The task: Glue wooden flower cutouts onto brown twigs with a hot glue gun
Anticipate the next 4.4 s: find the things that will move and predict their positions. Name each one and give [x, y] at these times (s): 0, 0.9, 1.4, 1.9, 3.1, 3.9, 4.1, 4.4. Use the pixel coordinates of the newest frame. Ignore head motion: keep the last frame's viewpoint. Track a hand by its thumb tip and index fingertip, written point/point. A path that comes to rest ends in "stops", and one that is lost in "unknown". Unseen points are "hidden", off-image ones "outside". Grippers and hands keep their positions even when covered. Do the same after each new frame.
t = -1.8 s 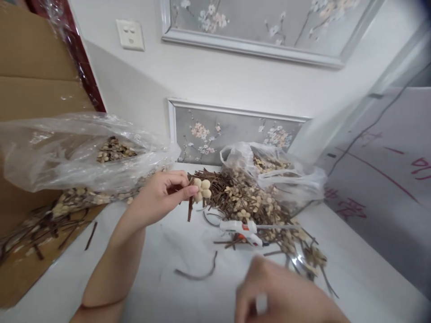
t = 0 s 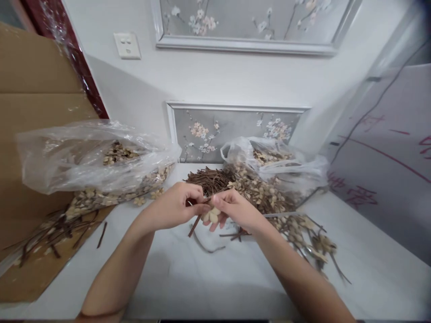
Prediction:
wooden flower with twig stems: [211, 214] [213, 192] [211, 190] [213, 191] [220, 187] [220, 183] [216, 204] [210, 232]
left hand: [212, 207]/[201, 217] [212, 204]/[203, 214] [217, 203]/[199, 211] [216, 204]/[201, 211] [218, 188]/[211, 203] [219, 199]/[217, 192] [202, 185]/[199, 175] [204, 198]/[202, 188]
right hand: [210, 196]/[208, 217] [219, 184]/[211, 182] [217, 185]/[209, 188] [215, 190]/[210, 191] [220, 188]/[218, 197] [229, 183]/[218, 176] [221, 213]/[209, 200] [201, 259]/[202, 236]

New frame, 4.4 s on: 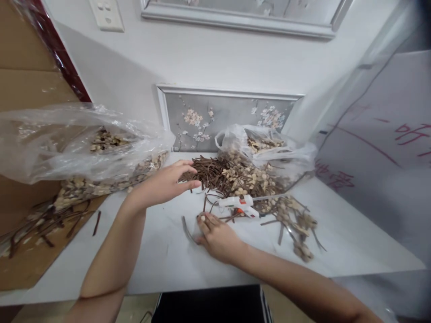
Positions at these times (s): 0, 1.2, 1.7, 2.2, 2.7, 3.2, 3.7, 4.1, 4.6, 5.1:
wooden flower with twig stems: [205, 215] [219, 171] [219, 168] [226, 160] [222, 165] [217, 167] hidden hidden hidden hidden
long bendable brown twig: [189, 235] [189, 235] [189, 235] [189, 235] [189, 235] [189, 235] [189, 235] [189, 235] [205, 210] [203, 182]
left hand: [200, 182]/[198, 173] [212, 172]/[212, 180] [215, 172]/[212, 179] [220, 182]/[224, 176] [217, 167]/[214, 181] [216, 168]/[214, 181] [194, 199]/[200, 190] [192, 218]/[192, 217] [202, 210]/[201, 215] [198, 182]/[197, 185]
right hand: [197, 239]/[198, 219] [228, 176]/[214, 159] [220, 172]/[213, 156] [217, 176]/[218, 179] [221, 172]/[215, 145] [221, 175]/[225, 136] [280, 156]/[291, 140] [269, 163]/[277, 200] [214, 210]/[215, 209] [209, 186]/[206, 192]

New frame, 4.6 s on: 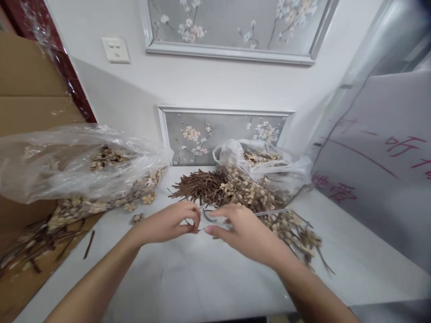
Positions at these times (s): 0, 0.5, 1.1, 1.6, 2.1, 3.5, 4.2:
long bendable brown twig: [197, 231] [194, 203] [204, 188] [204, 191] [206, 189] stops
left hand: [197, 229]/[196, 234] [192, 200]/[191, 203] [205, 194]/[206, 194] [207, 190]/[206, 193] [208, 192]/[207, 191] [207, 188]/[205, 195] [204, 188]/[204, 200]
right hand: [207, 229]/[209, 227] [203, 204]/[200, 210] [216, 173]/[211, 172] [210, 177]/[205, 177] [210, 179]/[207, 178] [213, 175]/[213, 172] [215, 174]/[214, 172]

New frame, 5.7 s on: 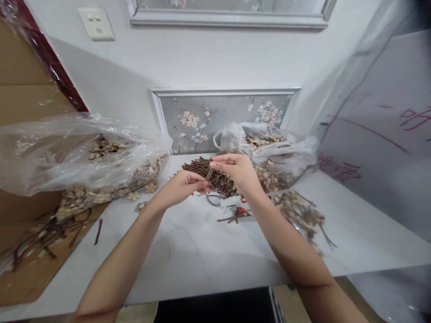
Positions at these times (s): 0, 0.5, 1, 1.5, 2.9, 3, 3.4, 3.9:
long bendable brown twig: [209, 174] [210, 175] [208, 185] [208, 186] [208, 192] [209, 194] [210, 196] [139, 194]
left hand: [210, 182]/[210, 190] [213, 181]/[211, 174] [212, 183]/[209, 172] [207, 182]/[207, 173] [214, 190]/[213, 194] [213, 191]/[211, 196] [213, 194]/[213, 199] [144, 184]/[142, 191]
right hand: [211, 163]/[212, 160] [211, 166]/[212, 163] [206, 175]/[207, 172] [207, 175]/[209, 171] [206, 182]/[205, 176] [206, 184]/[204, 177] [207, 187]/[203, 181] [167, 208]/[169, 200]

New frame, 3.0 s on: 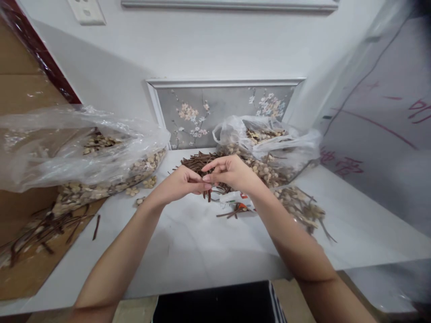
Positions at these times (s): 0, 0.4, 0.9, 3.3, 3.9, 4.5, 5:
long bendable brown twig: [207, 189] [208, 192] [136, 189] [175, 218] [177, 216] [176, 216] [186, 215]
wooden flower cutout: [139, 202] [139, 202] [139, 202] [179, 211] [183, 210] [181, 209] [190, 208]
left hand: [212, 187]/[210, 192] [212, 190]/[211, 195] [141, 179]/[139, 187] [180, 212]/[178, 215] [180, 210]/[179, 215] [180, 211]/[178, 216] [189, 207]/[188, 212]
right hand: [204, 179]/[203, 172] [205, 183]/[202, 176] [164, 204]/[167, 196] unknown

